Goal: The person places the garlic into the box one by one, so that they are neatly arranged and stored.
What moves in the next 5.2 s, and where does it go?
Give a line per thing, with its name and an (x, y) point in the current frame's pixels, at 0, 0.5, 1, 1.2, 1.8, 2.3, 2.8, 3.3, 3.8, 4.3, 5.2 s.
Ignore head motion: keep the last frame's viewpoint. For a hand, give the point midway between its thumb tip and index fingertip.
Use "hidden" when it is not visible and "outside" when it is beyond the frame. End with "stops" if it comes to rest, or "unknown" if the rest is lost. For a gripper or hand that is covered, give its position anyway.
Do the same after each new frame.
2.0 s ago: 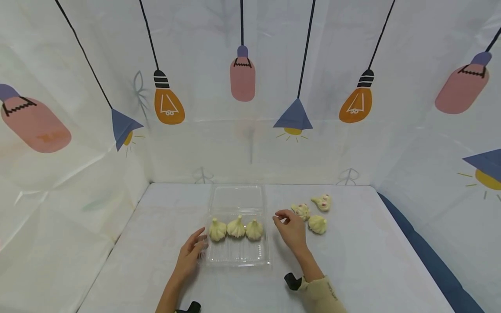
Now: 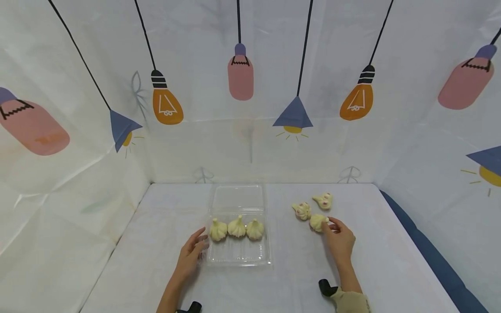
white garlic bulb: (317, 223) (319, 226) (310, 226) (306, 226) (293, 229) (279, 231) (267, 232) (252, 236) (241, 241) (234, 245) (222, 250)
right hand: (329, 222) (326, 222) (316, 221) (313, 222) (299, 224) (283, 227) (270, 229) (254, 234) (243, 239) (236, 243) (222, 247)

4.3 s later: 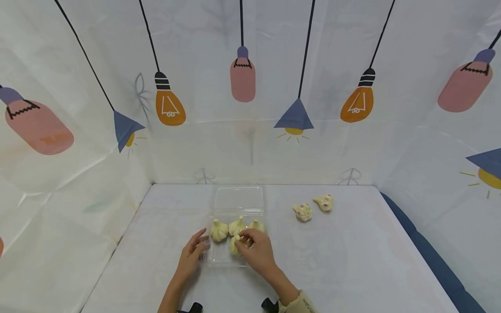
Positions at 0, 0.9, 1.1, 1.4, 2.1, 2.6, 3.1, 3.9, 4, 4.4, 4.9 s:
white garlic bulb: (236, 245) (224, 250) (221, 250) (219, 251) (215, 251) (215, 251) (214, 252) (215, 252) stops
right hand: (237, 243) (223, 247) (220, 247) (218, 247) (215, 248) (214, 249) (214, 249) (214, 251) (214, 251) (228, 239) (265, 209)

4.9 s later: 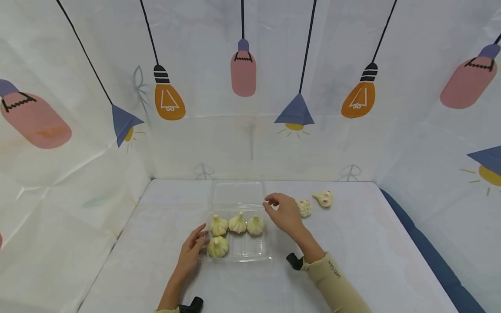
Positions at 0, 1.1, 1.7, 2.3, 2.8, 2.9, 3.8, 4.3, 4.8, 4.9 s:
white garlic bulb: (305, 208) (305, 208) (305, 208) (299, 204) (297, 202) (296, 203) (284, 219) (276, 225) (264, 230) (262, 231)
right hand: (265, 205) (292, 197) (295, 203) (299, 205) (296, 204) (296, 205) (286, 212) (279, 219) (268, 225) (265, 225)

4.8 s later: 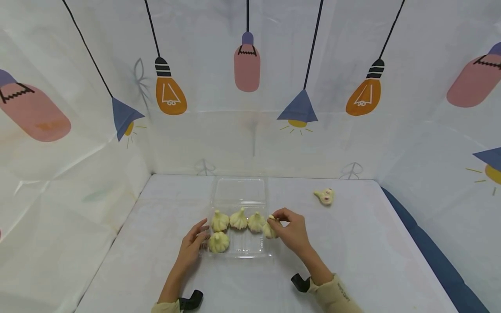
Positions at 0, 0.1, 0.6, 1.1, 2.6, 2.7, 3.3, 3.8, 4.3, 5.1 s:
white garlic bulb: (269, 229) (267, 230) (255, 235) (246, 239) (235, 241) stops
right hand: (270, 223) (267, 223) (255, 229) (245, 233) (235, 237) (235, 238) (235, 238) (235, 239) (235, 239) (246, 223)

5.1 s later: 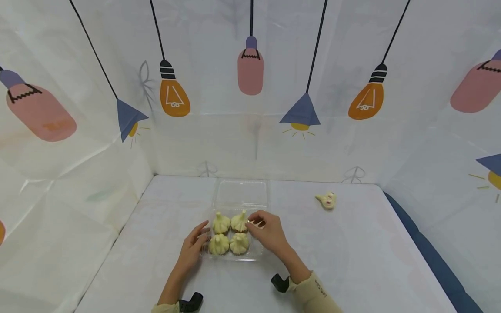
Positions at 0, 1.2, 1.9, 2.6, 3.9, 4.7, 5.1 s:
white garlic bulb: (327, 201) (327, 201) (327, 201) (326, 201) (325, 198) (304, 208) (293, 218)
right hand: (248, 225) (302, 173) (322, 182) (325, 192) (324, 191) (303, 199) (292, 210)

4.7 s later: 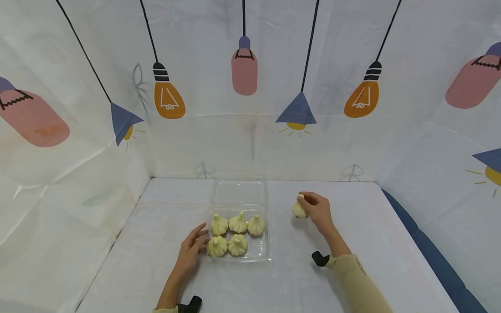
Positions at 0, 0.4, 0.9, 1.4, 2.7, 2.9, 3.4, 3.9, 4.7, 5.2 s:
white garlic bulb: (300, 209) (289, 219) (280, 230) (266, 236) (255, 244) stops
right hand: (300, 198) (289, 210) (280, 221) (266, 228) (254, 237) (255, 238) (254, 240) (253, 241) (255, 240) (258, 236)

